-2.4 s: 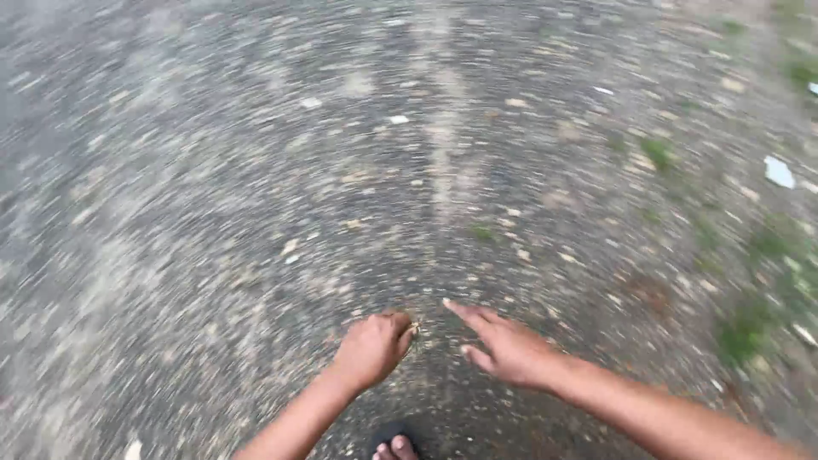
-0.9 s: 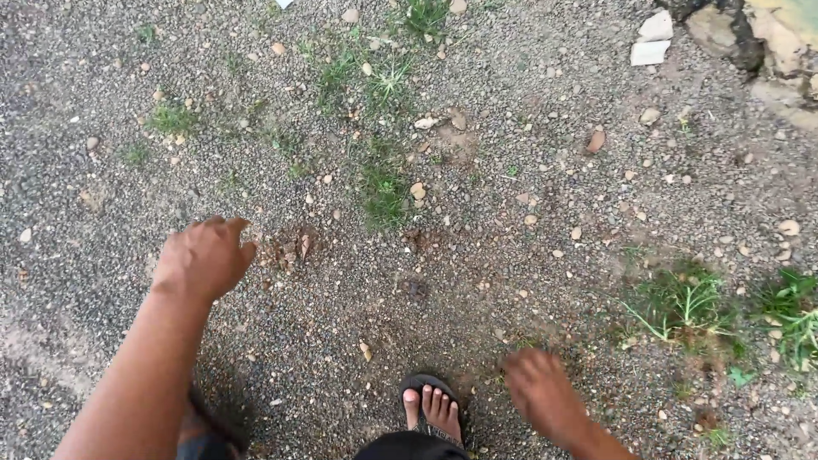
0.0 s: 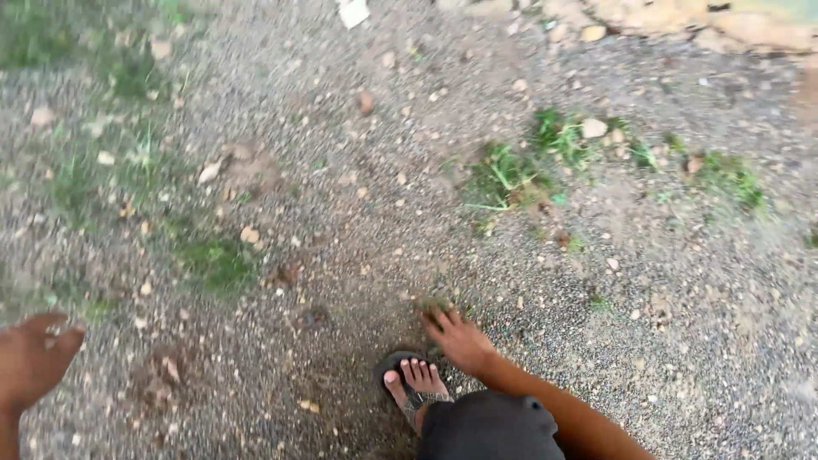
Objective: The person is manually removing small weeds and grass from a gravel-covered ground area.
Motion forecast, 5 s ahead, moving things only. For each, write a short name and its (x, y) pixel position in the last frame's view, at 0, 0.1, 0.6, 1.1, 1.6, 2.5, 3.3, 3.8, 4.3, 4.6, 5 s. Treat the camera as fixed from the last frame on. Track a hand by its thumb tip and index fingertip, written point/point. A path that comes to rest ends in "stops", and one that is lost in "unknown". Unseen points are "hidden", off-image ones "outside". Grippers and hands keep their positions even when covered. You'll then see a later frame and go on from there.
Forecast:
left hand: (80, 326)/(61, 316) (75, 320)/(59, 313) (32, 306)/(16, 294) (32, 309)/(15, 311) (3, 358)/(3, 348) outside outside outside outside outside (6, 395)/(22, 389)
right hand: (459, 340)/(420, 313) (460, 349)/(439, 334) (535, 212)/(557, 171) (260, 359)/(273, 347) (177, 371)/(178, 368) (118, 313)/(125, 309) (206, 364)/(205, 362) (221, 332)/(214, 320) (230, 306)/(226, 288) (236, 298)/(241, 282) (232, 289)/(242, 281)

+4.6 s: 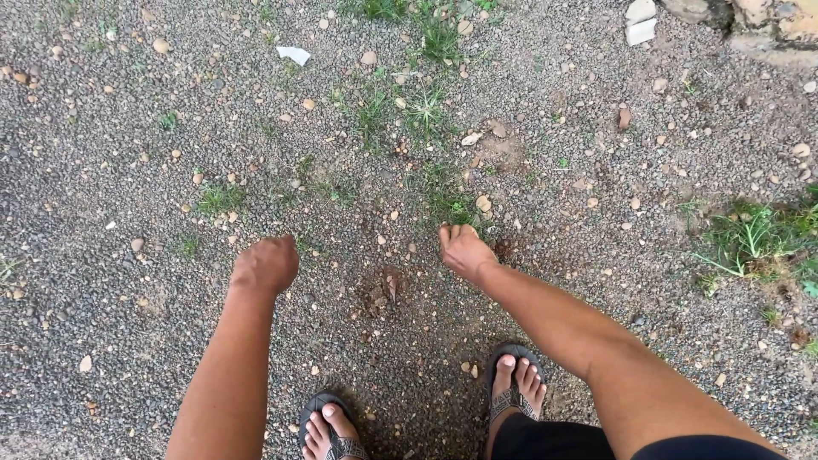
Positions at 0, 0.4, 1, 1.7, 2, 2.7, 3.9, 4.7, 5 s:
left hand: (289, 255)/(289, 257) (305, 256)/(305, 256) (302, 262)/(302, 262) (300, 269)/(300, 268) (295, 267)/(297, 268) (295, 259)/(295, 260) (307, 256)/(308, 257) (303, 259)/(305, 258) (297, 260)/(299, 262)
right hand: (455, 253)/(460, 241) (452, 244)/(457, 240) (449, 238)/(458, 236) (452, 239)/(459, 239) (450, 243)/(461, 247) (452, 300)/(449, 296) (472, 258)/(453, 236) (466, 240)/(472, 232) (469, 235)/(477, 233)

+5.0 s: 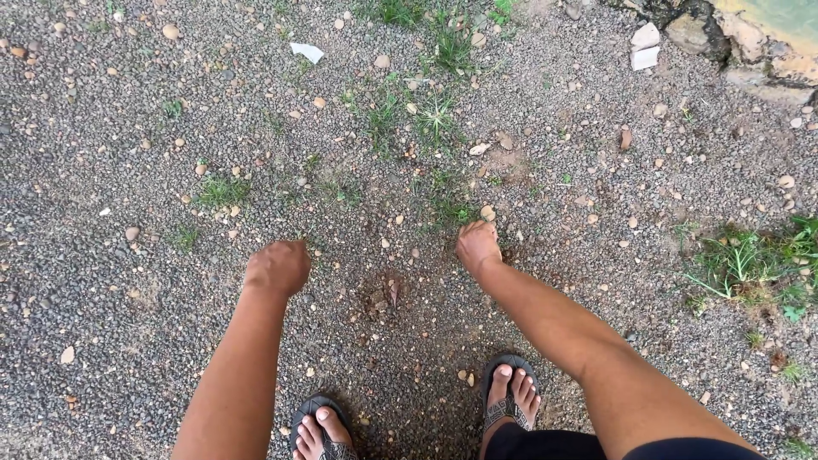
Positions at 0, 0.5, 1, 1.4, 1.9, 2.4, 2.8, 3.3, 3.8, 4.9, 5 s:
green grass clump with soil-covered roots: (470, 226) (470, 228) (468, 227) (467, 233) (465, 260) (465, 251) (468, 254) (475, 251) (470, 249) (465, 234) (465, 232)
right hand: (469, 243)/(477, 242) (467, 243)/(474, 240) (463, 248)/(472, 248) (460, 254)/(470, 248) (451, 294)/(452, 290) (476, 275)/(458, 260) (475, 276)/(468, 267) (486, 276)/(488, 273) (492, 272)/(467, 262) (466, 249)/(474, 246) (464, 249)/(473, 246)

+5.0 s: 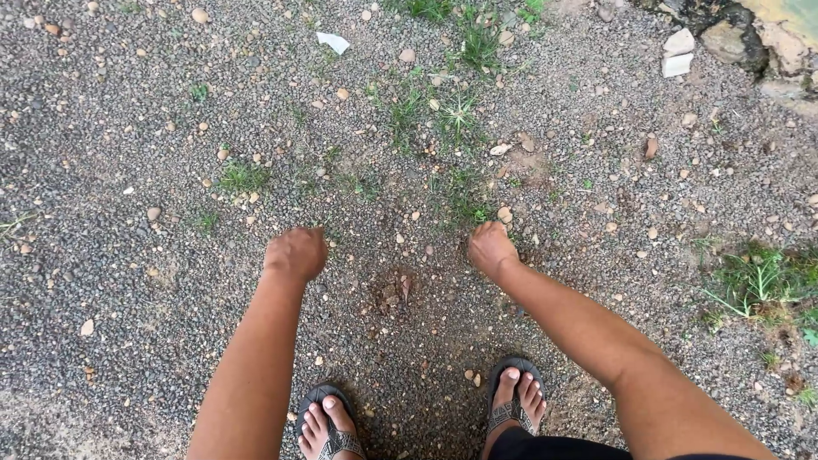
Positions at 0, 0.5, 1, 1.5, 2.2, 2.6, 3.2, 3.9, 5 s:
green grass clump with soil-covered roots: (481, 233) (480, 233) (483, 234) (487, 234) (488, 234) (468, 233) (479, 234) (497, 260) (473, 248)
left hand: (318, 245)/(316, 246) (315, 246)/(312, 249) (320, 244)/(317, 245) (325, 243)/(321, 245) (383, 239)/(380, 237) (434, 224)/(423, 226) (403, 200)/(392, 199) (399, 179)/(394, 188) (366, 195)/(362, 202)
right hand: (478, 250)/(488, 247) (474, 249)/(486, 249) (475, 252)/(484, 249) (478, 259)/(482, 251) (482, 254)/(486, 252) (469, 259)/(473, 265) (481, 253)/(484, 259) (506, 299)/(508, 306) (474, 260)/(481, 253)

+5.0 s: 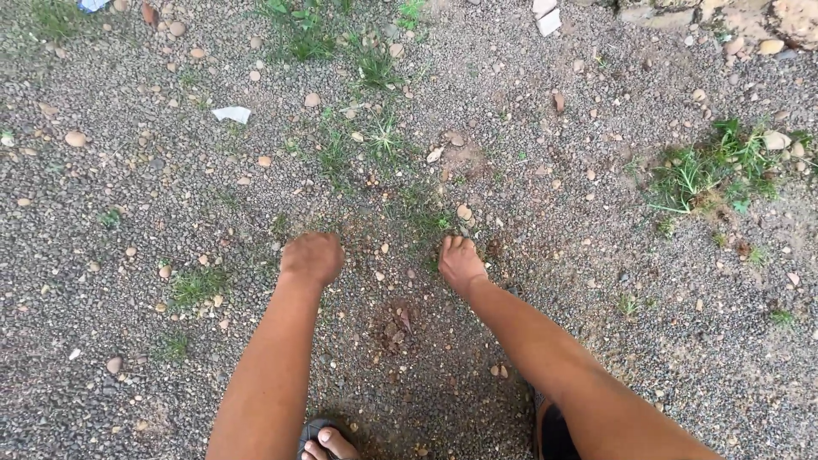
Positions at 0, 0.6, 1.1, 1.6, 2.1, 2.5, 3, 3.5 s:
green grass clump with soil-covered roots: (449, 253) (454, 244) (457, 243) (446, 259) (449, 287) (453, 291) (451, 296) (641, 166)
left hand: (333, 253)/(330, 259) (328, 255)/(324, 257) (323, 257)/(320, 259) (324, 253)/(317, 255) (338, 248)/(328, 247) (322, 250)/(319, 253) (338, 246)/(333, 242) (337, 241)/(331, 242)
right hand: (454, 264)/(457, 254) (453, 258)/(462, 256) (451, 266)/(461, 261) (455, 292)/(457, 284) (473, 298)/(463, 289) (478, 307)/(485, 306) (480, 313)/(485, 311) (646, 204)/(660, 159)

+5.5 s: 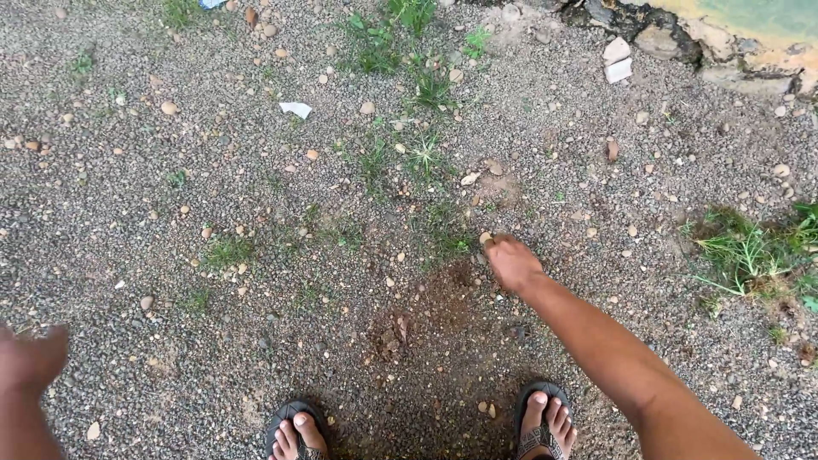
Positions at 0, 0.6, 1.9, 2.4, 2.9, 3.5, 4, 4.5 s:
left hand: (92, 319)/(39, 306) (316, 235)/(308, 219) (266, 300)/(269, 296) (294, 333)/(316, 304) (313, 309)/(309, 304) (294, 302)/(295, 302) (302, 304)/(303, 302) (301, 306)/(303, 297)
right hand: (514, 264)/(498, 267) (614, 244)/(613, 238) (435, 279)/(435, 275) (438, 280)/(437, 274) (440, 293)/(437, 284) stops

